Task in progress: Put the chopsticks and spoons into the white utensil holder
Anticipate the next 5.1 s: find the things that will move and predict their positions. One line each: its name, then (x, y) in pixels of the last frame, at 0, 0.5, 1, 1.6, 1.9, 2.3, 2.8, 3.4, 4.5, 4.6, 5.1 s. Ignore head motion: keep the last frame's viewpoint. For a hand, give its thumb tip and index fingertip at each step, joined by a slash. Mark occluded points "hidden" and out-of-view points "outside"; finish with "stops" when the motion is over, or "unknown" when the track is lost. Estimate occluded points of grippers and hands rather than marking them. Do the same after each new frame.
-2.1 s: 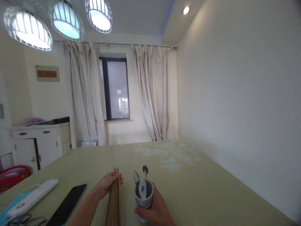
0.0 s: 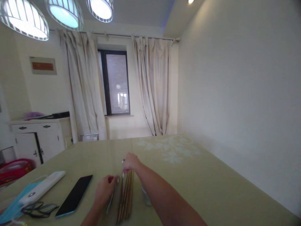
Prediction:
white utensil holder: (146, 198) (146, 198) (153, 191) (152, 186) (152, 178) (156, 178) stops
white ceramic soup spoon: hidden (146, 179) (143, 168) (109, 192) (110, 188) (109, 186) (110, 183) (111, 182) (114, 178) (114, 179) hidden
long metal spoon: (123, 169) hidden hidden (130, 177) (130, 177) (130, 177) (130, 177) (130, 177) (130, 177) (130, 177) (131, 173)
metal spoon: (113, 195) (114, 189) (114, 189) (114, 189) (114, 189) (117, 180) (115, 178) (115, 177) (116, 170) (117, 170) (120, 174)
left hand: (118, 174)/(115, 179) (144, 171)/(143, 177) (134, 158)/(135, 159) (111, 176)/(111, 180) (114, 176)/(111, 176) (114, 183)/(110, 178) (112, 182)/(110, 177) (113, 181)/(109, 179) (115, 177)/(115, 173) (116, 177)/(116, 174) (117, 180)/(117, 181)
right hand: (123, 170)/(123, 166) (134, 158)/(135, 157) (153, 173)/(148, 173) (143, 180)/(148, 168) (145, 175)/(149, 163) (148, 177)/(151, 164) stops

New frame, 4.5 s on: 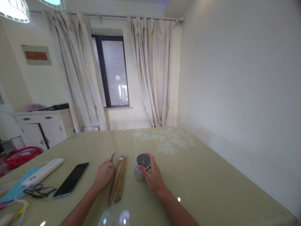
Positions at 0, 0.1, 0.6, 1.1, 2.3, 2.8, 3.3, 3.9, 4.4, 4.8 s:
white ceramic soup spoon: (111, 166) (110, 166) hidden hidden (115, 167) hidden hidden (119, 165) (116, 167) (117, 167)
long metal spoon: (119, 163) (119, 163) (118, 162) hidden (123, 161) (131, 156) (132, 157) (129, 155) stops
metal spoon: (113, 158) (113, 159) (116, 163) (110, 163) (119, 161) (125, 157) stops
wooden chopstick: (123, 179) (123, 179) (123, 179) (123, 179) (124, 168) (128, 163) (126, 165) (125, 168) (124, 172) (124, 172)
left hand: (112, 164)/(112, 161) (112, 165)/(113, 162) (113, 167)/(114, 168) (108, 168)/(108, 170) (125, 172)/(118, 164) (127, 168)/(127, 158) (126, 169)/(126, 161) (120, 170)/(121, 170) (117, 170)/(117, 172) (117, 170)/(116, 173)
right hand: (140, 166)/(146, 154) (140, 166)/(146, 154) (141, 165)/(147, 154) (142, 164)/(147, 154) (141, 165)/(148, 153) (145, 160)/(153, 153) stops

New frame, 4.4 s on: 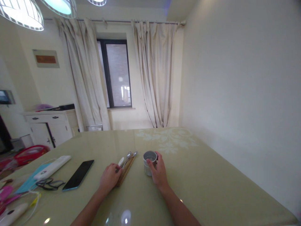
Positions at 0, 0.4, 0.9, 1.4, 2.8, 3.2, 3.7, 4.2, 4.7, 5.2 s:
wooden chopstick: (126, 170) (126, 170) (128, 167) (131, 163) (140, 153) (151, 139) (151, 145) (146, 145) stops
wooden chopstick: hidden hidden hidden hidden hidden hidden hidden (134, 157) (137, 147) (162, 145)
left hand: (120, 168)/(120, 170) (120, 168)/(119, 171) (130, 163)/(131, 160) (126, 159)/(127, 161) (135, 159)/(138, 158) (132, 156)/(136, 156) (129, 166)/(129, 168) (129, 167)/(129, 170) (134, 158)/(135, 158) (130, 158)/(131, 157)
right hand: (148, 159)/(154, 152) (148, 159)/(154, 152) (147, 159)/(154, 152) (146, 160)/(153, 153) (152, 160)/(152, 151) (159, 137)/(157, 138) (156, 144)/(153, 147) (153, 148)/(151, 148) (156, 150)/(152, 152) (171, 144)/(166, 147)

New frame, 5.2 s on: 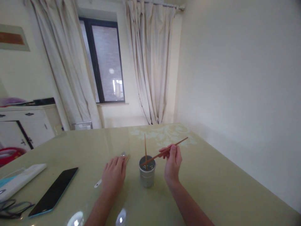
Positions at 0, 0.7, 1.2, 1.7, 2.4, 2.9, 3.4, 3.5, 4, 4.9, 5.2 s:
wooden chopstick: (166, 151) (149, 151) (148, 151) (150, 149) (142, 148) (142, 148) (142, 148) (142, 148) hidden hidden hidden
wooden chopstick: hidden (130, 167) (131, 169) (132, 168) (143, 158) (164, 148) (147, 152) (147, 152) hidden hidden hidden
wooden chopstick: hidden hidden hidden hidden hidden hidden (124, 167) (125, 168) (141, 164) (151, 152) (149, 149)
left hand: (124, 162)/(125, 160) (124, 170)/(124, 173) (127, 171)/(127, 175) (127, 171)/(127, 174) (132, 168)/(137, 163) (120, 166)/(121, 166) (120, 170)/(119, 174) (121, 169)/(120, 172) (136, 170)/(139, 167) (120, 168)/(119, 171) (124, 165)/(122, 169)
right hand: (173, 145)/(166, 149) (153, 150)/(148, 151) (149, 152)/(149, 153) (150, 151)/(151, 151) (144, 159)/(141, 159) (170, 144)/(166, 144) (152, 150)/(149, 148) (153, 149)/(150, 148) (147, 159)/(143, 160) (154, 149)/(151, 147) (153, 149)/(149, 149)

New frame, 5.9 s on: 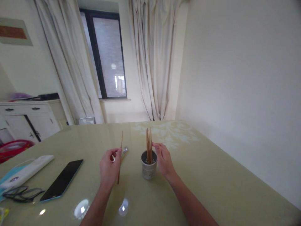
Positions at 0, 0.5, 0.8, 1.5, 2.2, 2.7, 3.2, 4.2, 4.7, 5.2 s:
long metal spoon: (125, 151) (125, 151) (125, 151) (125, 151) (125, 151) (125, 151) (125, 151) (125, 156) (126, 143) (150, 153)
wooden chopstick: (120, 158) (144, 160) (168, 148) (158, 144) (153, 141) (153, 141) hidden hidden hidden hidden
wooden chopstick: hidden (105, 188) (105, 188) (125, 159) (144, 157) (170, 144) (157, 145) (153, 141) stops
left hand: (120, 149)/(120, 152) (141, 163)/(142, 164) (128, 154)/(129, 155) (120, 162)/(119, 166) (137, 161)/(138, 161) (136, 158)/(138, 154) (121, 160)/(119, 157) (117, 161)/(117, 163) (119, 153)/(119, 154) (138, 163)/(141, 166)
right hand: (157, 144)/(150, 144) (145, 160)/(141, 157) (176, 144)/(170, 147) (157, 143)/(156, 139) (148, 156)/(146, 152) (172, 141)/(169, 139) (153, 147)/(153, 142) (155, 145)/(154, 141) (155, 148)/(150, 145) (150, 153)/(148, 148)

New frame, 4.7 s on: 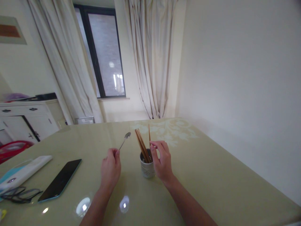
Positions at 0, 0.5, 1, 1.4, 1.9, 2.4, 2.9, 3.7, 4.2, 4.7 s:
white ceramic soup spoon: (107, 164) (107, 164) (109, 160) (110, 158) (111, 157) (139, 157) (157, 145) (149, 159) stops
long metal spoon: (124, 142) (147, 152) (162, 144) (156, 150) (154, 147) (157, 145) stops
metal spoon: (112, 159) (112, 159) (112, 159) (112, 159) (112, 159) (112, 159) (115, 153) (118, 152) (147, 155) (145, 153)
left hand: (117, 152)/(118, 153) (136, 162)/(139, 165) (118, 153)/(120, 151) (105, 162)/(107, 163) (105, 157)/(107, 155) (133, 161)/(136, 156) (118, 153)/(117, 150) (114, 158)/(115, 160) (142, 164)/(144, 163) (150, 166)/(140, 150)
right hand: (153, 146)/(148, 144) (148, 151)/(146, 146) (172, 135)/(171, 133) (158, 142)/(157, 138) (157, 143)/(155, 137) (143, 160)/(139, 156) (166, 143)/(163, 141) (152, 152)/(149, 153) (155, 151)/(149, 155) (152, 149)/(148, 153)

